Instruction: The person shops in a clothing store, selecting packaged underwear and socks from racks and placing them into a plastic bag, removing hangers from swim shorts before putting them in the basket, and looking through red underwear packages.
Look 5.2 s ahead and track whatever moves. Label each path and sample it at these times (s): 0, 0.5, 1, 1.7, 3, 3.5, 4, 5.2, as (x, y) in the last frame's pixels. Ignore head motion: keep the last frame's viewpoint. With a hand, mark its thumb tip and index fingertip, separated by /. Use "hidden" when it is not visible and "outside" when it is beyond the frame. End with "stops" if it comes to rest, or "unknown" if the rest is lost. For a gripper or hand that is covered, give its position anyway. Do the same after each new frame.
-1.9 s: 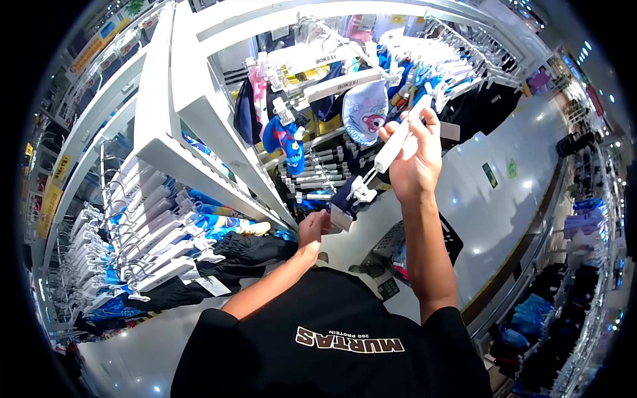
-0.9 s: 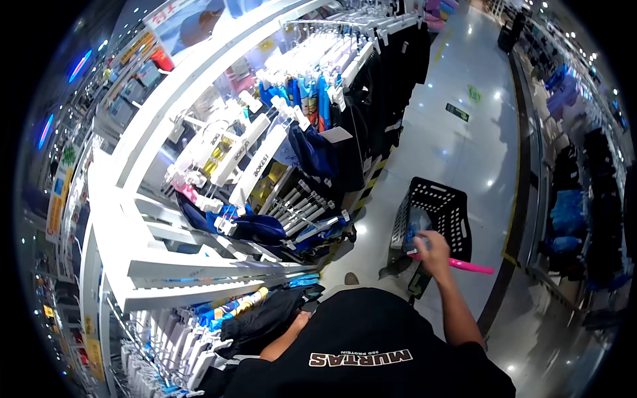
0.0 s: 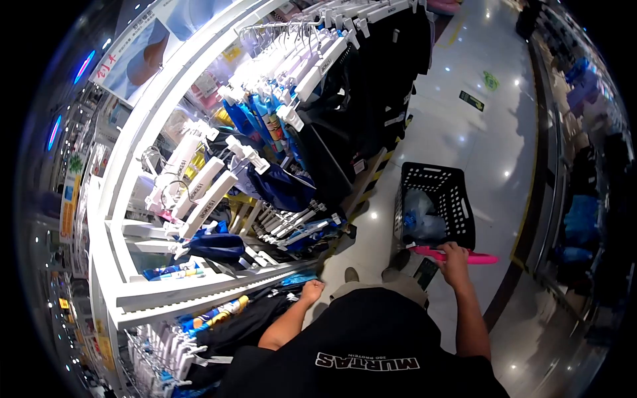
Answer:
black shopping basket with pink handle: (434, 210) (440, 183) (449, 167) (447, 162) (460, 159) stops
black swim shorts with white stripes on hanger: (330, 129) (330, 129) (332, 126) (351, 113) (392, 121) (378, 163) (397, 163) (396, 201)
left hand: (324, 285)/(321, 286) (346, 150)/(342, 142) (310, 87)/(307, 66) (293, 68)/(281, 40) (354, 112)/(339, 104) (396, 178)/(391, 173) (384, 165)/(374, 159) (369, 190)/(357, 178)
right hand: (437, 260)/(440, 249) (443, 224)/(446, 214) (435, 187)/(437, 178) (433, 183)/(436, 176) (483, 129)/(477, 123) (431, 245)/(427, 246) (459, 186)/(456, 171) (450, 198)/(454, 168)

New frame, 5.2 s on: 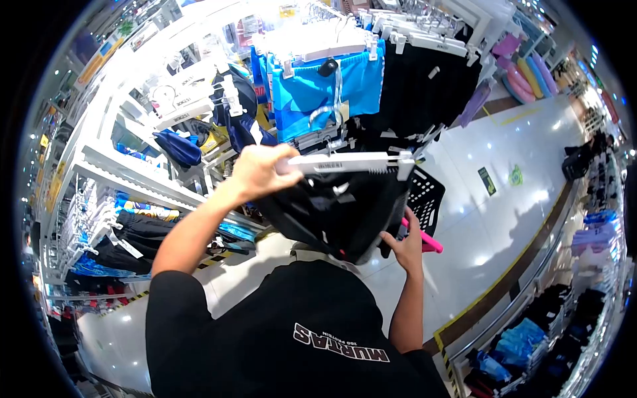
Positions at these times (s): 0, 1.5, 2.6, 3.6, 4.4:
black shopping basket with pink handle: (423, 204) (419, 207) (452, 180) (477, 159) (478, 159)
black swim shorts with white stripes on hanger: (336, 207) (341, 121) (340, 106) stops
plain black swim shorts on hanger: (428, 88) (428, 88) (428, 88) (436, 86) (459, 117)
left hand: (298, 173)/(294, 157) (315, 88)/(317, 63) (362, 198)/(359, 198) (445, 54)/(445, 39) (454, 95)/(452, 85)
right hand: (383, 233)/(405, 210) (404, 226)/(415, 228) (431, 175)/(438, 184) (473, 162)/(479, 172) (484, 149)/(487, 150)

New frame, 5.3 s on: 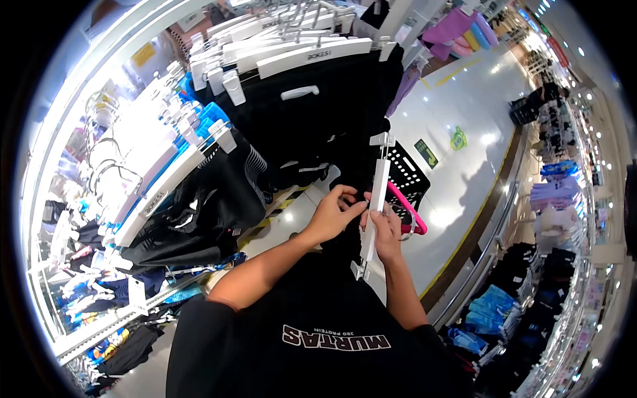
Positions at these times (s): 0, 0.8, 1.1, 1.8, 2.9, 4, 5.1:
black shopping basket with pink handle: (406, 184) (406, 184) (406, 184) (406, 184) (430, 171) (457, 115) (431, 54)
plain black swim shorts on hanger: (356, 224) (361, 206) (340, 175) (306, 119) (306, 119) (306, 119) hidden
left hand: (362, 204)/(356, 196) (346, 208)/(340, 215) (269, 239)/(263, 237) (265, 244)/(265, 247) (415, 194)/(414, 190) (449, 129)/(446, 126) (444, 69)/(440, 68)
right hand: (371, 212)/(367, 196) (381, 193)/(372, 179) (369, 126)/(357, 109) (329, 88)/(331, 78) (426, 201)/(429, 204) (457, 133)/(461, 134) (446, 68)/(448, 69)

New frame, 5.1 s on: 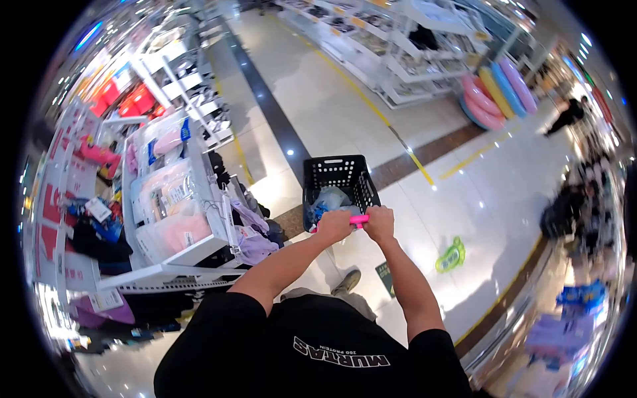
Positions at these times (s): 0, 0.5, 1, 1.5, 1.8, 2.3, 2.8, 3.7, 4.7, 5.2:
black shopping basket with pink handle: (338, 189) (345, 126) (297, 87) (256, 76) (247, 63) (242, 44) (219, 50) (168, 76) (143, 100) (125, 131)
left hand: (352, 224)/(346, 220) (351, 173)/(345, 171) (335, 133)/(330, 135) (302, 108)/(298, 109) (282, 96)/(278, 98) (261, 88)/(257, 92) (238, 90)/(234, 94) (197, 101)/(193, 106) (164, 119)/(162, 125) (148, 137)/(145, 143)
right hand: (365, 218)/(369, 218) (359, 165)/(362, 163) (342, 124)/(344, 123) (306, 99)/(308, 97) (286, 89)/(285, 87) (261, 81)/(259, 80) (237, 84)/(236, 82) (194, 95)/(193, 93) (163, 113)/(160, 114) (146, 131)/(144, 132)

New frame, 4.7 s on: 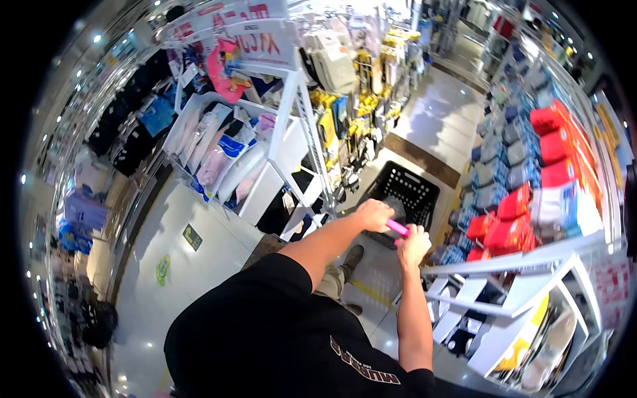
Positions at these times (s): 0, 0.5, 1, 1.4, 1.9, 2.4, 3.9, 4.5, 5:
black shopping basket with pink handle: (398, 199) (404, 169) (418, 147) (432, 132) (438, 122) (445, 124) (447, 137) stops
pale underwear pack with blue header: (557, 209) (557, 209) (557, 209) (557, 209) (557, 209) (557, 209) (554, 204) (506, 192) (501, 196)
left hand: (389, 228)/(385, 217) (408, 189)/(404, 179) (421, 158)/(418, 150) (429, 138)/(426, 133) (522, 89)/(521, 90) (510, 39)/(522, 46) (501, 168)/(500, 171) (508, 183)/(506, 186) (514, 192)/(505, 191)
right hand: (405, 235)/(408, 229) (423, 194)/(424, 189) (435, 162)/(436, 157) (446, 137)/(447, 132) (451, 133)/(454, 127) (457, 128)/(462, 121) (567, 205)/(572, 215) (522, 205)/(520, 189) (511, 187)/(514, 188)

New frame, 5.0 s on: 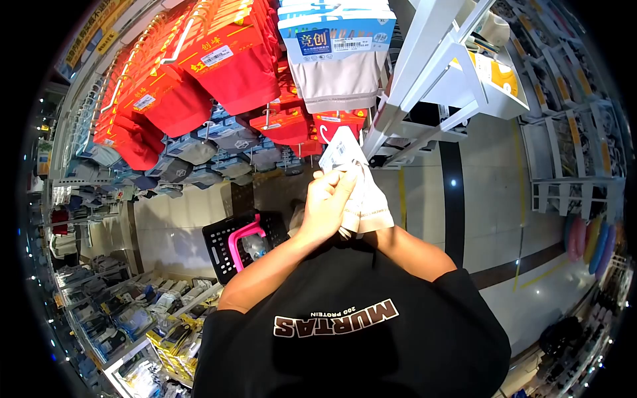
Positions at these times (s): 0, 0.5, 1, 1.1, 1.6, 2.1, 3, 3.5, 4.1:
pale underwear pack with blue header: (355, 187) (355, 192) (362, 158) (363, 133) (331, 66) (338, 73) stops
red underwear pack: (340, 125) (340, 125) (340, 125) (340, 125) (340, 125) (340, 125) (368, 188) (370, 193) (359, 193)
left hand: (353, 175)/(357, 191) (332, 180)/(334, 195) (326, 179)/(326, 180) (316, 172)/(321, 174) (315, 195)/(319, 197) (323, 198)/(325, 199) (355, 205)/(359, 204) (373, 197)/(371, 198) (343, 182)/(345, 191)
right hand: (345, 183)/(330, 171) (360, 164)/(330, 171) (391, 139)/(390, 126) (407, 109)/(407, 93) (359, 59)/(367, 42) (346, 124)/(365, 107) (386, 153)/(363, 157) (366, 164)/(347, 167) (364, 161)/(342, 162)

